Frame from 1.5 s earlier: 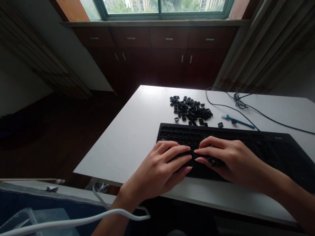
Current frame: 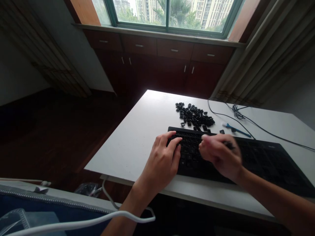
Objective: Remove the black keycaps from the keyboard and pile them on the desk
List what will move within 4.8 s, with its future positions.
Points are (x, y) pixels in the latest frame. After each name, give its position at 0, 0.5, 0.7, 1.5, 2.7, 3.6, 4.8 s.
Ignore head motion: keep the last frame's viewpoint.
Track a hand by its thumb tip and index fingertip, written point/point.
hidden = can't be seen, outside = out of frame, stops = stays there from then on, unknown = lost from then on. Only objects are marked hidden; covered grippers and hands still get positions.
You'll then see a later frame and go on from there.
handful of black keycaps: (229, 146) (223, 165) (222, 168) (227, 174) (226, 174) (225, 173) (231, 169)
black keycap: (183, 125) (183, 125) (183, 125) (184, 122) (187, 143) stops
left hand: (179, 148)/(183, 138) (179, 127)/(181, 126) (184, 122)/(186, 121) (183, 125)/(185, 123) (183, 145)/(191, 143) (183, 143)/(191, 142) (184, 137)/(190, 135)
right hand: (215, 134)/(232, 159) (208, 163)/(202, 160) (207, 164)/(201, 162) (212, 165)/(204, 162) (211, 164)/(207, 163) (210, 164)/(207, 164) (215, 163)/(219, 167)

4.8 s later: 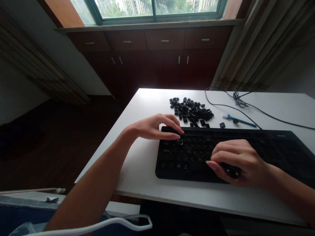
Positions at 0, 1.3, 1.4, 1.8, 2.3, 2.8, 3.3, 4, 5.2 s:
handful of black keycaps: (232, 172) (197, 119) (195, 138) (197, 162) (203, 167) (206, 164) (210, 145) (225, 128) (218, 136)
black keycap: hidden hidden hidden hidden (173, 109) (174, 103) (180, 105) (190, 112) (196, 127)
left hand: (178, 138)/(184, 134) (168, 114)/(169, 117) (167, 112)/(169, 114) (169, 110)/(170, 106) (174, 110)/(176, 109) (173, 101)/(177, 102) (178, 104)/(182, 101) (190, 117)/(190, 111) (196, 132)/(198, 125)
right hand: (214, 165)/(219, 169) (167, 117)/(190, 141) (174, 137)/(187, 149) (186, 158)/(177, 150) (192, 159)/(187, 157) (194, 155)/(189, 155) (201, 139)/(194, 132) (213, 124)/(207, 116) (204, 134)/(198, 125)

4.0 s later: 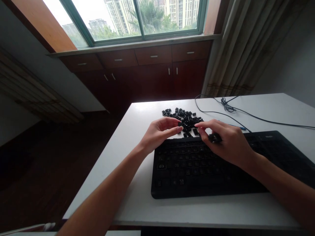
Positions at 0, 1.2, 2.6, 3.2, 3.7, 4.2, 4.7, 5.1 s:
handful of black keycaps: (215, 138) (209, 146) (211, 140) (190, 130) (202, 158) (203, 168) stops
black keycap: (180, 125) (188, 139) (179, 147) hidden hidden hidden hidden hidden
left hand: (181, 130)/(181, 123) (188, 144)/(189, 136) (178, 151)/(180, 145) (164, 122)/(165, 123) (164, 123)/(165, 117) (170, 128)/(175, 123) (170, 130)/(173, 127) (170, 130)/(172, 128)
right hand: (203, 134)/(196, 127) (196, 145)/(189, 138) (191, 142)/(199, 147) (168, 128)/(185, 148) (190, 155)/(183, 151) (193, 164)/(183, 160) (193, 163)/(186, 162) (193, 163)/(186, 162)

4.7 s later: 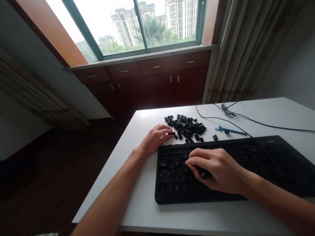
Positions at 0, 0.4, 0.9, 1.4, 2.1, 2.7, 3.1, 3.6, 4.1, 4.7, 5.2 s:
handful of black keycaps: (204, 174) (203, 173) (204, 172) (205, 171) (211, 153) (209, 150) (210, 150) (207, 151) stops
black keycap: (172, 134) (172, 134) (170, 129) (166, 122) (191, 143) (171, 126) (171, 126) (171, 128) (172, 131) hidden hidden
left hand: (172, 135)/(175, 133) (172, 136)/(174, 134) (169, 127)/(171, 125) (164, 121)/(168, 120) (191, 146)/(195, 143) (171, 124)/(173, 121) (170, 126)/(172, 122) (171, 126)/(174, 124) (174, 131)/(175, 129) (172, 133)/(175, 131) (172, 133)/(174, 131)
right hand: (194, 168)/(187, 167) (195, 167)/(188, 166) (194, 167)/(189, 166) (194, 165)/(186, 161) (198, 152)/(192, 145) (199, 149)/(193, 141) (199, 148)/(192, 139) (199, 149)/(191, 143) (199, 151)/(192, 146) stops

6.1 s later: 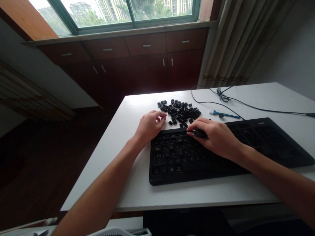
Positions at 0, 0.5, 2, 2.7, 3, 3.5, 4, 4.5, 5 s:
handful of black keycaps: (199, 134) (204, 129) (221, 167) (221, 164) (225, 157) (237, 137) (223, 174) (222, 108) (212, 114)
left hand: (166, 118)/(168, 117) (167, 118)/(168, 117) (191, 159)/(198, 157) (192, 155)/(198, 156) (182, 126)/(185, 125) (159, 103)/(163, 104) (165, 117)/(165, 116) (164, 120)/(161, 120) (166, 121)/(165, 119)
right hand: (193, 134)/(189, 130) (197, 130)/(188, 124) (211, 164)/(201, 161) (208, 164)/(201, 162) (234, 130)/(262, 158) (199, 136)/(223, 161) (209, 165)/(198, 163) (211, 111)/(212, 110) (201, 120)/(202, 115)

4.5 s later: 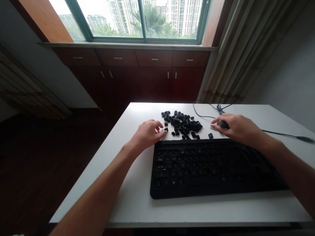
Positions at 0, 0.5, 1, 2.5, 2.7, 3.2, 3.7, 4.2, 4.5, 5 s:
handful of black keycaps: (223, 125) (213, 129) (203, 123) (217, 147) (211, 143) (289, 153) (302, 153) (299, 155) outside outside
black keycap: (166, 130) (167, 129) (165, 130) (198, 139) (196, 138) hidden hidden hidden hidden hidden
left hand: (168, 131)/(164, 130) (170, 132)/(168, 129) (170, 132)/(170, 132) (197, 143)/(200, 138) (195, 144)/(197, 137) (212, 154)/(217, 151) (276, 170)/(265, 158) (270, 189)/(264, 171) (265, 188)/(264, 172) (263, 187)/(264, 172)
right hand: (212, 126)/(213, 125) (203, 134)/(203, 129) (195, 125)/(193, 120) (203, 146)/(199, 137) (202, 143)/(198, 135) (267, 149)/(264, 139) (278, 152)/(275, 147) (275, 154)/(272, 148) (293, 146)/(299, 148) (287, 150)/(277, 140)

